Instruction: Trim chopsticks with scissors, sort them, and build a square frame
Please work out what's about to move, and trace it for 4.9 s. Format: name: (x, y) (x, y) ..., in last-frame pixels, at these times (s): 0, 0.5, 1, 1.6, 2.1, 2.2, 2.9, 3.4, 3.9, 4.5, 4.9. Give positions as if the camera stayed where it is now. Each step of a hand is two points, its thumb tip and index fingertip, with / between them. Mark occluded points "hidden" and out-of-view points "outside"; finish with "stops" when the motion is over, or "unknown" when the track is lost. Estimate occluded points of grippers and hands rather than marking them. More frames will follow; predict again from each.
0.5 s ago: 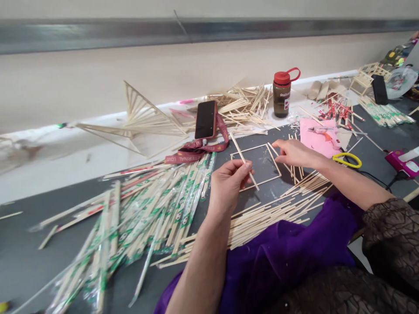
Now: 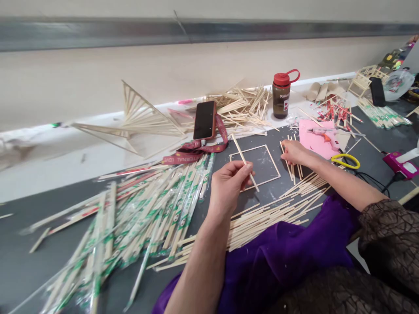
long wooden chopstick: (245, 163) (248, 164) (249, 164) (252, 166) (246, 163) (246, 164) (243, 163) (218, 157) (207, 135) (212, 138) (214, 141)
short trimmed chopstick: (286, 160) (287, 160) (288, 161) (288, 161) (288, 161) (288, 161) (288, 161) (276, 139) (267, 141) (270, 150) (268, 152)
left hand: (254, 165)/(250, 168) (256, 166)/(253, 168) (257, 167)/(253, 169) (260, 168)/(256, 171) (254, 164)/(251, 168) (255, 165)/(252, 168) (252, 163)/(249, 168) (228, 154)/(232, 160) (224, 146)/(225, 142) (226, 146)/(230, 148) (227, 149)/(231, 149)
right hand: (284, 156)/(280, 147) (283, 155)/(281, 146) (318, 139)/(317, 141) (340, 165)/(338, 163) (339, 164)/(338, 162) (340, 163)/(339, 161) (286, 159)/(286, 157) (276, 139)/(275, 139) (266, 149)/(270, 153) (272, 158)/(277, 162) (272, 162)/(279, 164)

